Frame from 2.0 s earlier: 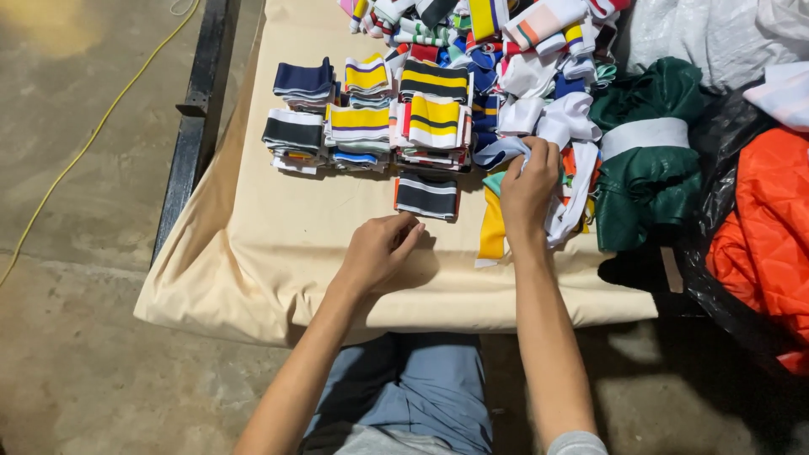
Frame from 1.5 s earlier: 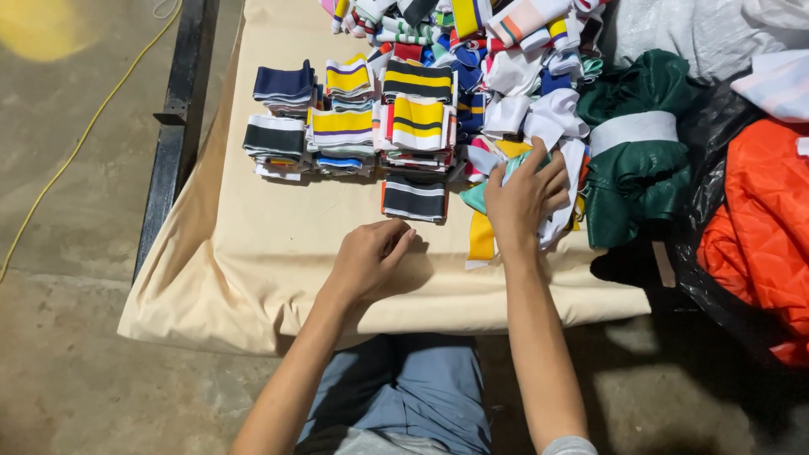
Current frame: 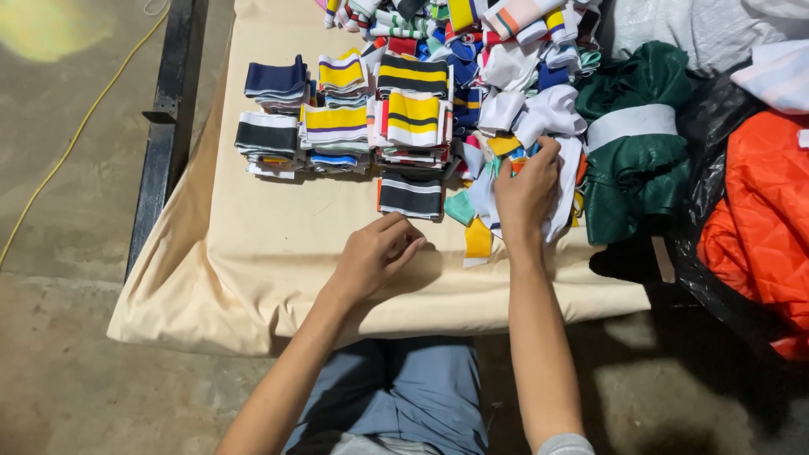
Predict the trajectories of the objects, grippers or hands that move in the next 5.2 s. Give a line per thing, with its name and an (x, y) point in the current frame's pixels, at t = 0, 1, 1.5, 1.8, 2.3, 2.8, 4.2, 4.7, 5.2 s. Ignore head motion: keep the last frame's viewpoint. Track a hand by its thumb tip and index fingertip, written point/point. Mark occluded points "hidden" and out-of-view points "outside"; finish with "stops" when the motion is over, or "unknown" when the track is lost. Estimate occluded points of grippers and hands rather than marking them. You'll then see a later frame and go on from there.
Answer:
blue fabric strip with white edge: hidden hidden (518, 116) (508, 122) (490, 135) (508, 139) (527, 153) (509, 146) (514, 157)
yellow and white fabric piece: (504, 144) (495, 141) (533, 128) (535, 126) (521, 130) (488, 112) stops
light blue fabric piece: (520, 157) (532, 126) (542, 137) (548, 144) (543, 149) (537, 139) (519, 130) hidden hidden
left hand: (421, 241)/(418, 238) (496, 150)/(473, 137) (513, 158)/(506, 122) (501, 155)/(495, 142) (489, 147)/(494, 127) (487, 155)/(493, 118) (513, 173)/(512, 136) (494, 160)/(489, 126) (507, 176)/(504, 124)
right hand: (507, 166)/(540, 144) (504, 159)/(529, 137) (533, 151)/(544, 124) (542, 152)/(559, 125) (537, 154)/(557, 132) (523, 147)/(547, 125) (551, 135)/(562, 131) (525, 132)/(521, 128) (526, 199)/(536, 188)

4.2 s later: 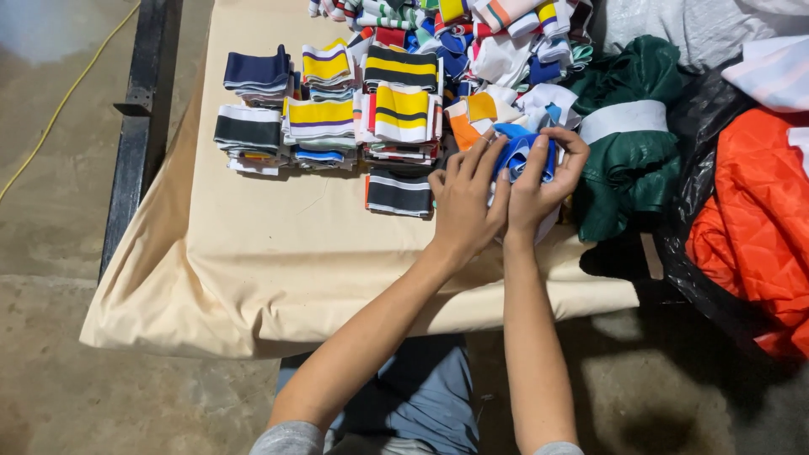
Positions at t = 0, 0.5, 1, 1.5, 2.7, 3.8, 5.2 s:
blue fabric strip with white edge: (520, 154) (501, 147) (506, 158) (505, 150) hidden hidden (473, 166)
white and pink fabric strip with orange and green stripes: (508, 10) (508, 10) (508, 10) (508, 10) outside (473, 192) (344, 253)
left hand: (505, 175)/(504, 137) (485, 161)/(480, 126) (499, 177)/(496, 124) (498, 174)/(504, 139) (503, 174)/(507, 123) (476, 211)/(460, 157) (341, 226)/(363, 211)
right hand: (544, 137)/(555, 132) (518, 133)/(513, 128) (518, 201)/(528, 190) (529, 149)/(536, 137) (496, 35)/outside (504, 176)/(500, 172) (364, 269)/(361, 274)

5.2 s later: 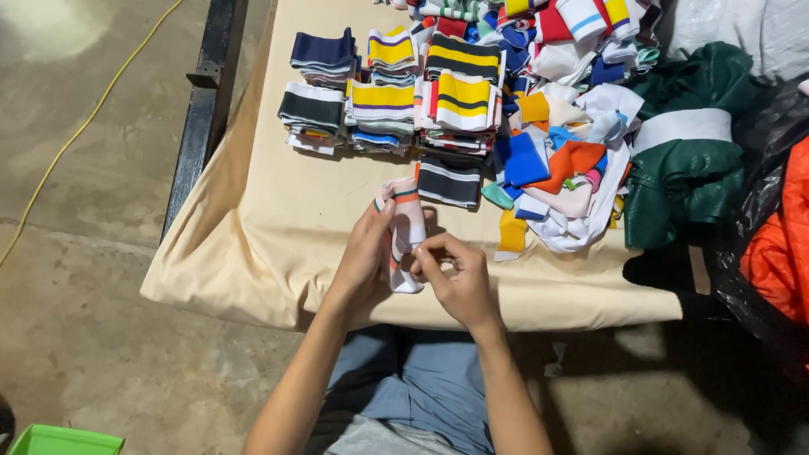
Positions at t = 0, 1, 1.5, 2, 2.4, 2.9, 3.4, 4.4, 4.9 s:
white and pink fabric strip with orange and green stripes: (403, 233) (445, 218) (428, 209) (472, 228) (452, 205) (442, 234) (456, 225) (468, 217) (462, 226)
left hand: (400, 207)/(419, 195) (392, 178)/(425, 180) (380, 144)/(409, 157) (461, 274)/(453, 209) (420, 183)/(446, 168) (447, 261)/(448, 240) (442, 239)/(453, 191) (448, 239)/(458, 202) (454, 240)/(451, 197)
right hand: (415, 251)/(412, 256) (472, 225)/(481, 203) (447, 234)/(473, 208) (479, 206)/(478, 192) (428, 251)/(432, 235) (471, 215)/(473, 204) (508, 210)/(514, 205) (485, 226)/(483, 200) (462, 240)/(465, 220)

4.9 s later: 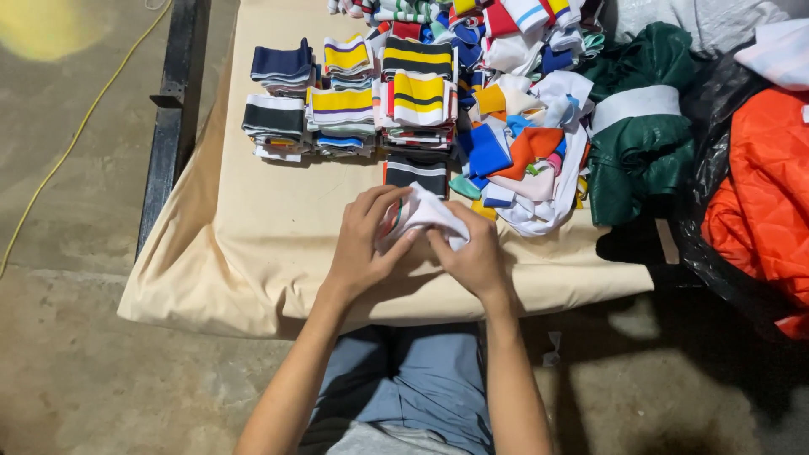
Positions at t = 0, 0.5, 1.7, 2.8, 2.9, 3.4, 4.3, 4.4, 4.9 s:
blue fabric strip with white edge: (487, 149) (487, 149) (487, 149) (430, 200) (413, 222) (425, 204) (401, 197) (404, 201) (421, 221)
white and pink fabric strip with orange and green stripes: (423, 216) (418, 236) (422, 255) (398, 259) stops
left hand: (419, 231)/(413, 190) (418, 238)/(415, 245) (417, 274)/(410, 269) (440, 251)/(414, 172) (427, 242)/(416, 190) (409, 212)/(417, 223) (352, 173)/(352, 200) (352, 180)/(346, 212) (323, 195)/(336, 201)
right hand: (430, 231)/(430, 212) (407, 258)/(421, 273) (453, 257)/(452, 265) (435, 177)/(430, 173) (409, 192)/(404, 175) (478, 170)/(465, 149) (454, 180)/(456, 198) (470, 178)/(471, 191) (491, 228)/(503, 244)

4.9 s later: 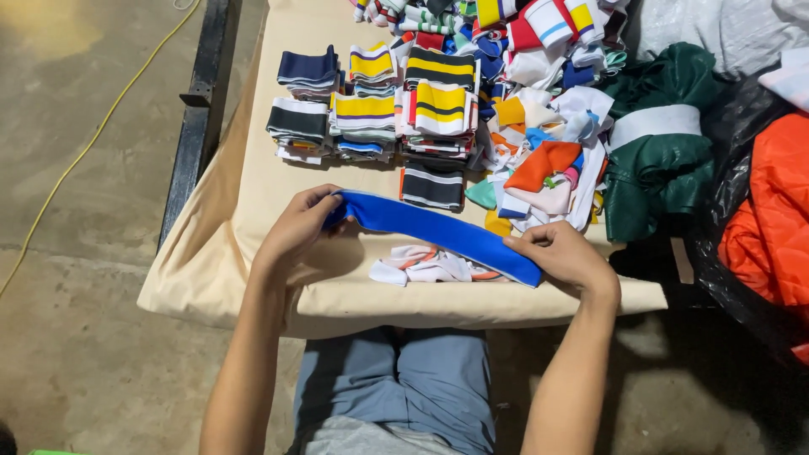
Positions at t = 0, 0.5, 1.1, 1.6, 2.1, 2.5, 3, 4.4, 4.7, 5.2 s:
blue fabric strip with white edge: (436, 230) (423, 234) (414, 236) (420, 245) (416, 243) (416, 242) (407, 238) (393, 219) (399, 217) (412, 233)
left hand: (342, 200)/(354, 206) (409, 230)/(416, 224) (396, 231)/(410, 223) (401, 232)/(408, 228) (399, 232)/(419, 232) (399, 231)/(422, 229) (389, 219)/(403, 214) (328, 200)/(345, 196) (338, 200)/(353, 197) (401, 223)/(398, 208)
right hand: (505, 240)/(517, 257) (428, 226)/(441, 214) (432, 240)/(418, 224) (414, 259)/(428, 251) (419, 237)/(417, 235) (422, 230)/(414, 236) (407, 244)/(408, 246) (440, 230)/(465, 200) (446, 219)/(452, 208) (428, 234)/(439, 210)

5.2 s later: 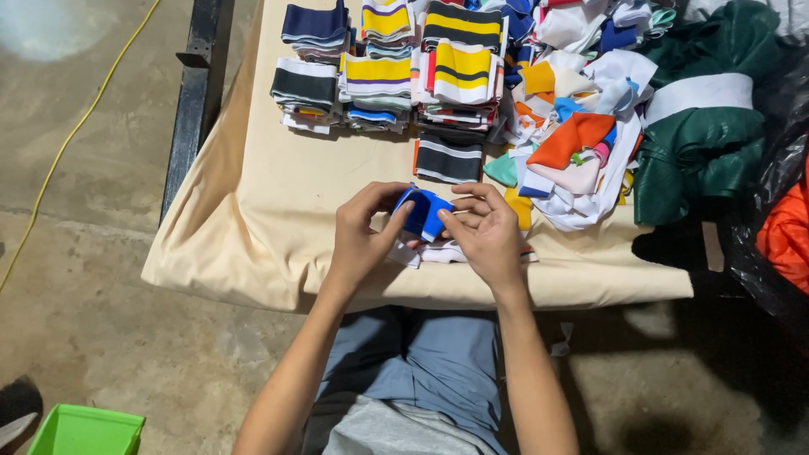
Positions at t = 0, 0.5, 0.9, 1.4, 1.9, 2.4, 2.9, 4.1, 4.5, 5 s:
blue fabric strip with white edge: (423, 212) (423, 209) (422, 210) (417, 231) (427, 213) (424, 213) (398, 191) (377, 157) (381, 157) (384, 164)
left hand: (413, 203)/(411, 186) (429, 219)/(426, 213) (435, 232)/(433, 216) (410, 210)/(424, 171) (414, 216)/(404, 190) (416, 214)/(410, 201) (377, 189)/(374, 182) (360, 181)/(361, 154) (367, 179)/(362, 160) (509, 201)/(514, 185)
right hand: (441, 215)/(454, 188) (438, 219)/(446, 199) (438, 218)/(449, 195) (429, 229)/(437, 208) (458, 210)/(470, 191) (456, 211)/(469, 192) (425, 193)/(417, 187) (390, 178)/(399, 158) (408, 173)/(415, 161) (543, 198)/(578, 176)

